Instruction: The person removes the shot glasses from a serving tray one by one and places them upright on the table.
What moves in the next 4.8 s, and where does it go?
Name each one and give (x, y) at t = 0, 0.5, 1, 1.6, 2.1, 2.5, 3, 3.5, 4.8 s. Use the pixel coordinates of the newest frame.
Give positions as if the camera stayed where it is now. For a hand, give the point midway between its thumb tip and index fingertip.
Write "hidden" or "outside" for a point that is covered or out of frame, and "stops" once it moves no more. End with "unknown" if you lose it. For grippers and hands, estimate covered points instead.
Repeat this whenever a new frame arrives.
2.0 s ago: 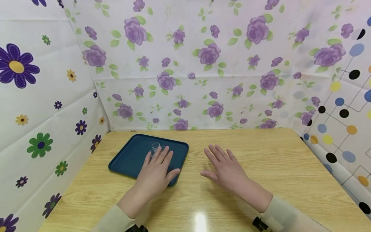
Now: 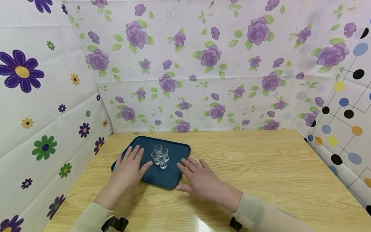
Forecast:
dark teal serving tray: (151, 161) (151, 161) (151, 161) (151, 161) (151, 161) (152, 161) (153, 161) (158, 161) (170, 159)
clear shot glass: (163, 162) (163, 162) (163, 162) (163, 162) (163, 162) (163, 163) (164, 162) (168, 161) (182, 159)
clear shot glass: (165, 154) (165, 154) (165, 154) (165, 154) (165, 154) (165, 154) (166, 154) (170, 153) (182, 150)
clear shot glass: (156, 158) (156, 158) (156, 158) (156, 158) (156, 158) (156, 158) (157, 158) (161, 157) (175, 155)
clear shot glass: (158, 150) (158, 150) (158, 150) (158, 150) (158, 150) (158, 150) (159, 150) (162, 149) (175, 148)
left hand: (146, 154) (141, 154) (134, 155) (130, 157) (129, 158) (127, 160) (128, 161) (131, 162) (146, 164)
right hand: (176, 174) (171, 178) (168, 183) (166, 189) (167, 191) unknown

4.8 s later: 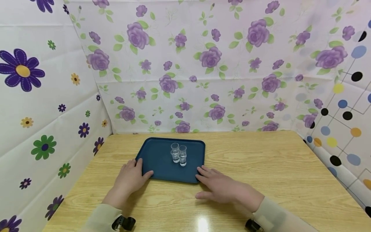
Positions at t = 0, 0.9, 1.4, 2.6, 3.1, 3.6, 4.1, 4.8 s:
dark teal serving tray: (170, 159) (178, 158) (182, 158) (188, 158) (189, 158) (189, 158) stops
clear shot glass: (183, 159) (191, 158) (195, 158) (202, 157) (203, 158) stops
clear shot glass: (183, 151) (190, 150) (194, 149) (201, 149) (201, 149) (202, 149) stops
clear shot glass: (175, 156) (183, 155) (187, 155) (194, 155) stops
clear shot glass: (175, 148) (182, 147) (186, 147) (193, 147) (193, 147) stops

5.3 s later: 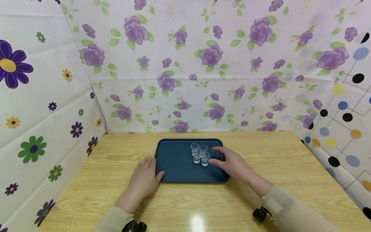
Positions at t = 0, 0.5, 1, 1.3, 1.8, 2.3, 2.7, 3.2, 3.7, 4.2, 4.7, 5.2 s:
clear shot glass: (205, 159) (205, 159) (205, 160) (205, 159) (205, 160) (209, 161) (218, 157) (231, 151) (238, 147) stops
right hand: (209, 153) (205, 155) (203, 157) (203, 158) (202, 158) (206, 158) (214, 155) (226, 150) (233, 145) stops

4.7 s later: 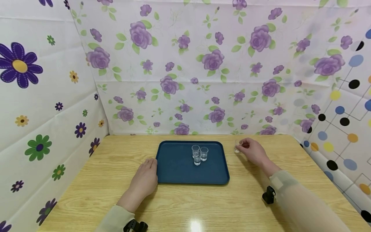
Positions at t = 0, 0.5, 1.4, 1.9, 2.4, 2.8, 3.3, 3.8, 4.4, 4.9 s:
clear shot glass: (204, 154) (204, 154) (204, 154) (204, 154) (204, 154) (204, 154) (204, 154) (205, 154) (206, 154) (215, 149)
right hand: (234, 144) (234, 145) (234, 136) (219, 140) (210, 144) (204, 147) (201, 149) (200, 151) (202, 151) (211, 146)

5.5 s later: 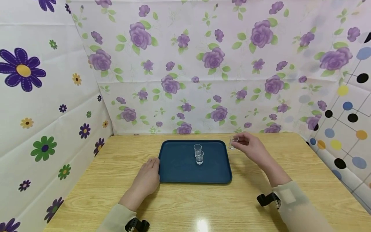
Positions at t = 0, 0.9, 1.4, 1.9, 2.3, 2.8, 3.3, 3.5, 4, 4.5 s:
clear shot glass: (234, 142) (254, 141) (253, 145) stops
right hand: (229, 140) (249, 136) (248, 140) (247, 141) (247, 141) (248, 137) (245, 128) (239, 128) (222, 136) (205, 144)

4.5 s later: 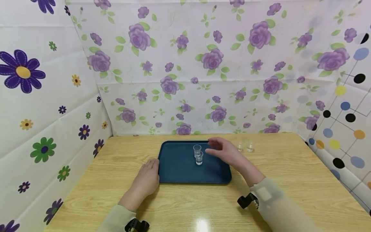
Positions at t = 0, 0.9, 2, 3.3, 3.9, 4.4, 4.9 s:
clear shot glass: (199, 159) (199, 158) (200, 160) (222, 155) (235, 154) (241, 156) (243, 158)
right hand: (204, 144) (197, 154) (196, 157) (218, 153) (231, 152) (236, 154) (238, 155)

